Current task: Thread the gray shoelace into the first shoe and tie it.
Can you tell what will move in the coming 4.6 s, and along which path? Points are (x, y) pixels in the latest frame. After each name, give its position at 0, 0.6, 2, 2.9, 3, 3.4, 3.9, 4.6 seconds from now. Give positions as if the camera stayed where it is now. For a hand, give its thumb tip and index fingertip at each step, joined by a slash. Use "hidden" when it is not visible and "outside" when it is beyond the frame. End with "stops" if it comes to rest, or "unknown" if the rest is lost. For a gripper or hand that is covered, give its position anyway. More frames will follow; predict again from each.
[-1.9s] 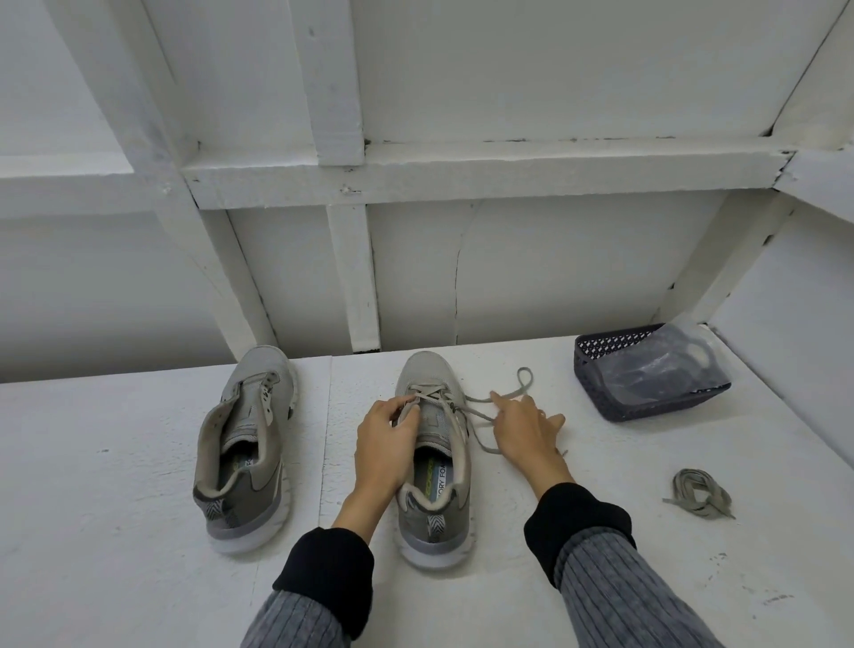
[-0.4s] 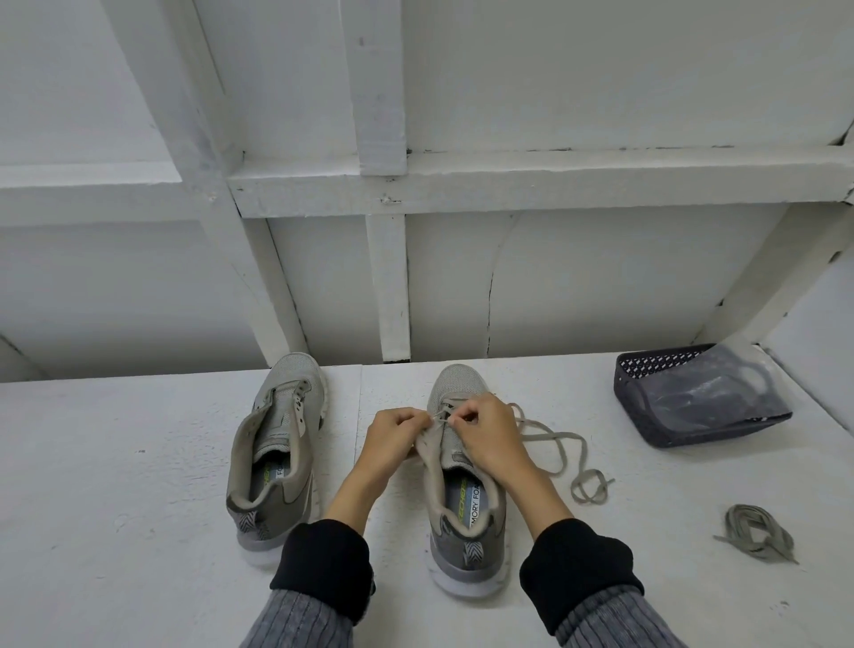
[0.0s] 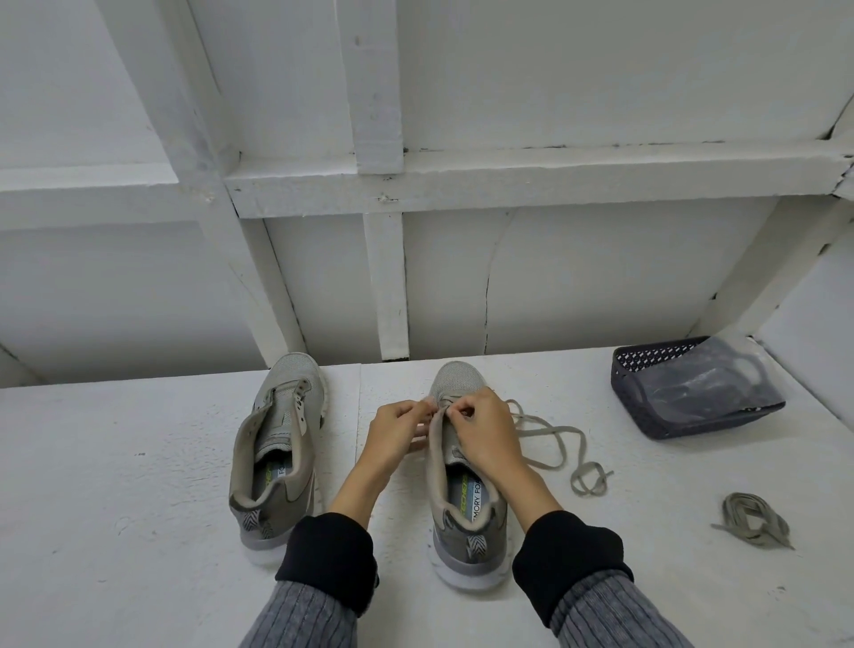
gray shoelace: (523, 430) (464, 413) (478, 408) (469, 405) (466, 407) (454, 410) (453, 405) (447, 406)
left hand: (434, 400)/(443, 413) (365, 397)/(366, 400) (465, 388)/(469, 391) (432, 385)/(439, 396) (433, 399)/(439, 412) (395, 401)/(398, 411) (436, 406)/(444, 403) (436, 413)/(441, 407)
right hand: (450, 405)/(447, 411) (474, 427)/(486, 426) (512, 410)/(501, 403) (513, 406)/(512, 397) (492, 411)/(488, 406) (492, 416)/(490, 423) (473, 406)/(458, 403) (460, 412)/(454, 415)

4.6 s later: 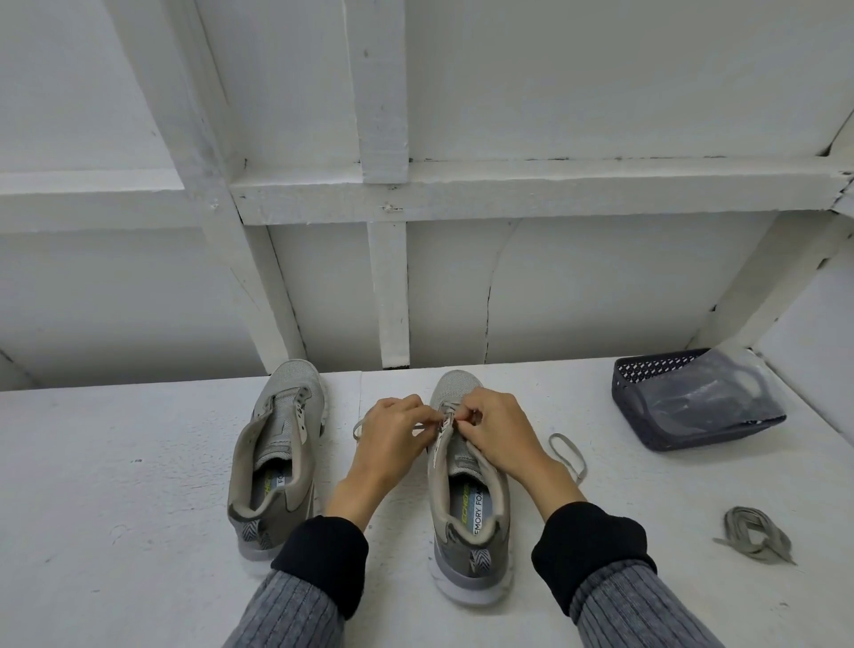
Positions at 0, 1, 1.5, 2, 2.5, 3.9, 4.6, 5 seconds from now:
gray shoelace: (448, 415) (462, 417) (470, 418) (455, 411) (462, 408) (464, 412) (472, 417) (474, 415)
left hand: (437, 422)/(442, 417) (437, 413)/(440, 420) (461, 397)/(465, 395) (438, 395)/(442, 396) (367, 395)/(368, 392) (445, 384)/(455, 388) (467, 412)/(470, 416) (470, 427)/(477, 435)
right hand: (461, 421)/(456, 425) (491, 422)/(493, 438) (515, 400)/(504, 397) (466, 402)/(464, 410) (556, 388)/(541, 402) (493, 392)/(486, 387) (501, 428)/(485, 430) (505, 431)/(488, 426)

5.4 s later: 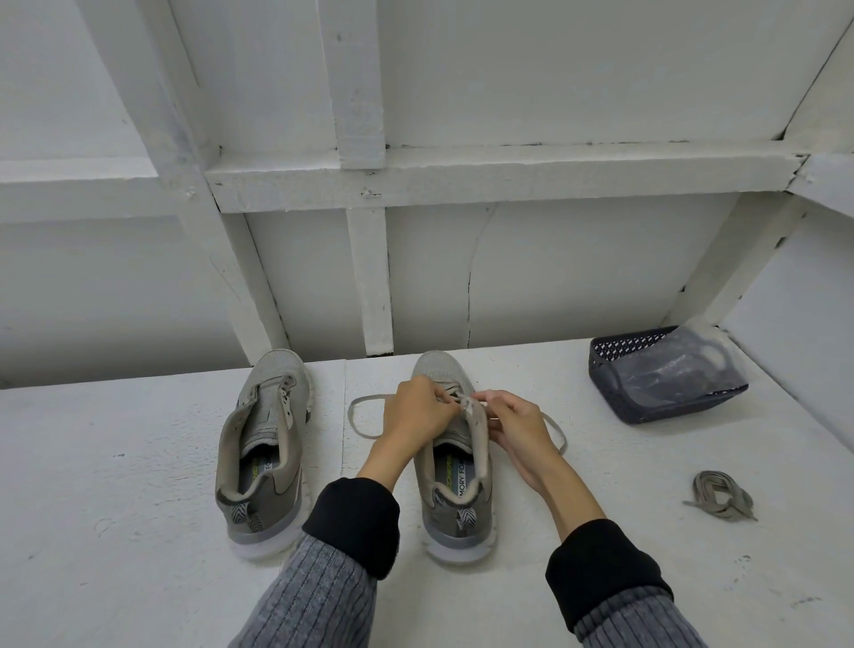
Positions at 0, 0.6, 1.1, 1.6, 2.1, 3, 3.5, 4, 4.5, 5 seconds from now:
gray shoelace: (459, 395) (458, 394) (464, 397) (459, 396) (475, 400) (472, 405) (468, 399) (463, 398) (470, 404) (486, 417)
left hand: (454, 404)/(456, 412) (462, 396)/(460, 408) (449, 401)/(440, 380) (440, 410)/(436, 395) (433, 415)/(440, 385) (444, 401)/(448, 386) (462, 395)/(459, 400) (452, 395)/(453, 405) (444, 394)/(444, 390) (432, 396)/(436, 391)
right hand: (487, 395)/(468, 397) (476, 400)/(470, 403) (508, 351)/(504, 355) (488, 382)/(484, 398) (500, 385)/(496, 400) (485, 410)/(481, 423) (479, 404)/(463, 400) (473, 396)/(467, 399) (481, 407)/(486, 420) (506, 411)/(501, 396)

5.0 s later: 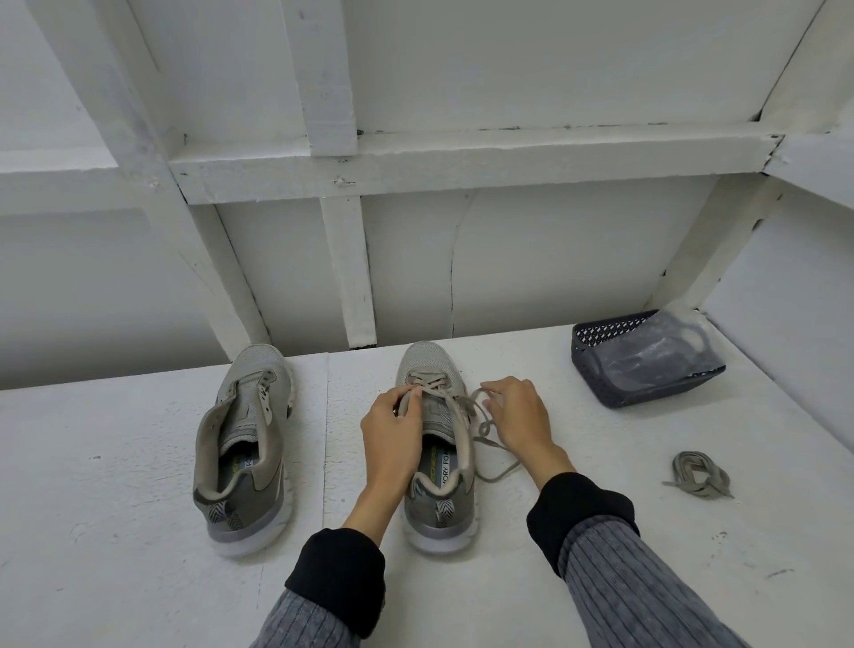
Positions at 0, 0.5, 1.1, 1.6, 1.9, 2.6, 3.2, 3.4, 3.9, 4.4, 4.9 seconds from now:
gray shoelace: (470, 406) (475, 387) (471, 384) (464, 380) (460, 377) (448, 383) (432, 384) (419, 386) (419, 386) (415, 385) (423, 383)
left hand: (414, 387)/(418, 382) (417, 387)/(421, 383) (445, 355)/(452, 363) (436, 352)/(447, 373) (360, 328)/(370, 347) (408, 369)/(419, 379) (425, 385)/(418, 388) (398, 393)/(409, 399) (396, 388)/(412, 396) (315, 363)/(327, 364) (381, 373)/(388, 386)
right hand: (489, 399)/(485, 385) (502, 304)/(496, 308) (469, 345)/(471, 348) (488, 347)/(483, 350) (530, 380)/(525, 382) (476, 353)/(469, 370) (439, 369)/(437, 374) (426, 386)/(425, 388) (412, 389)/(413, 395) (437, 405)/(453, 398) (439, 402)/(455, 408)

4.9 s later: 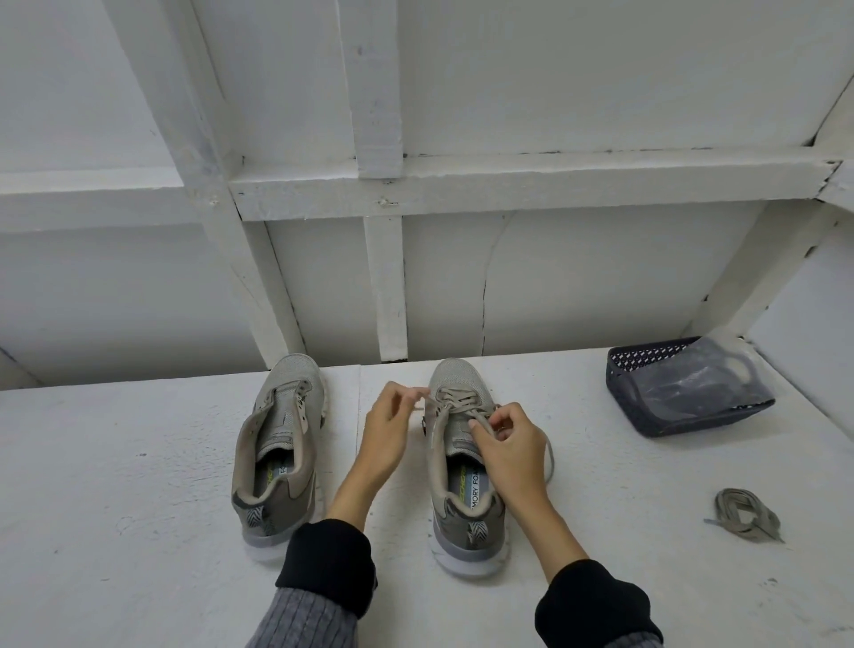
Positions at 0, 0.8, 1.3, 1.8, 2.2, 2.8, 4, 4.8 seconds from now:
left hand: (414, 388)/(421, 402) (386, 407)/(383, 420) (432, 409)/(443, 410) (427, 402)/(430, 416) (441, 388)/(432, 427) (439, 398)/(439, 409) (422, 350)/(438, 368) (452, 363)/(455, 371)
right hand: (471, 420)/(487, 427) (472, 420)/(487, 428) (484, 409)/(476, 412) (464, 400)/(452, 403) (452, 407)/(450, 413) (469, 398)/(467, 413) (489, 390)/(487, 397) (478, 379)/(468, 393)

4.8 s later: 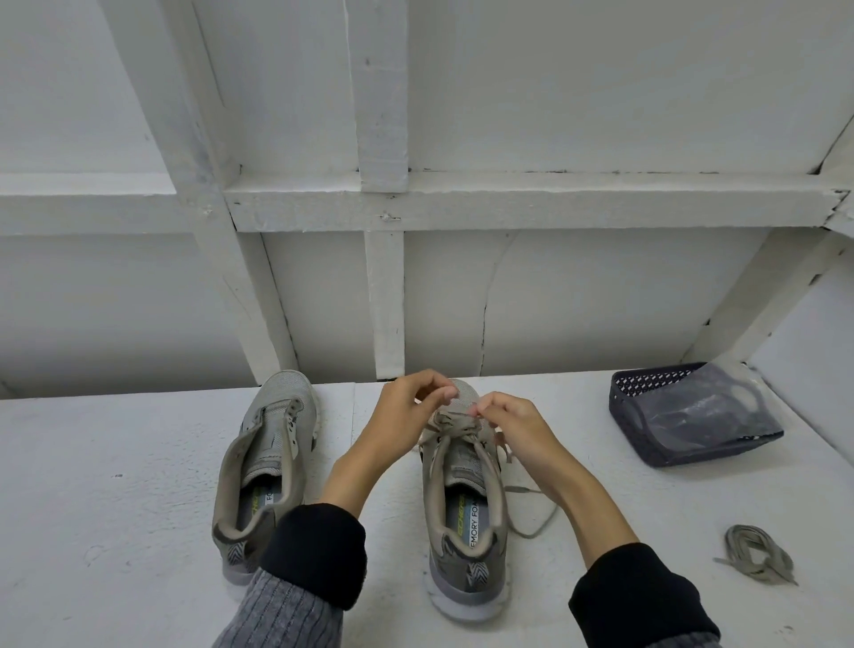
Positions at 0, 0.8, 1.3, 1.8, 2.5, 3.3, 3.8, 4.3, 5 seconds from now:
gray shoelace: (458, 421) (493, 416) (508, 415) (483, 413) (493, 429) (476, 433) (482, 437) (482, 444) (504, 459)
left hand: (453, 386)/(456, 395) (452, 376)/(453, 397) (499, 379)/(517, 396) (427, 367)/(432, 389) (480, 406)/(486, 411) (478, 435)/(477, 446) (483, 438)/(484, 430) (445, 449)/(423, 444) (434, 457)/(447, 430)
right hand: (480, 404)/(470, 420) (544, 352)/(543, 373) (514, 370)/(514, 399) (550, 408)/(537, 403) (501, 408)/(511, 412) (506, 451)/(492, 454) (498, 440)/(491, 446) (504, 453)/(506, 462) (546, 492)/(555, 510)

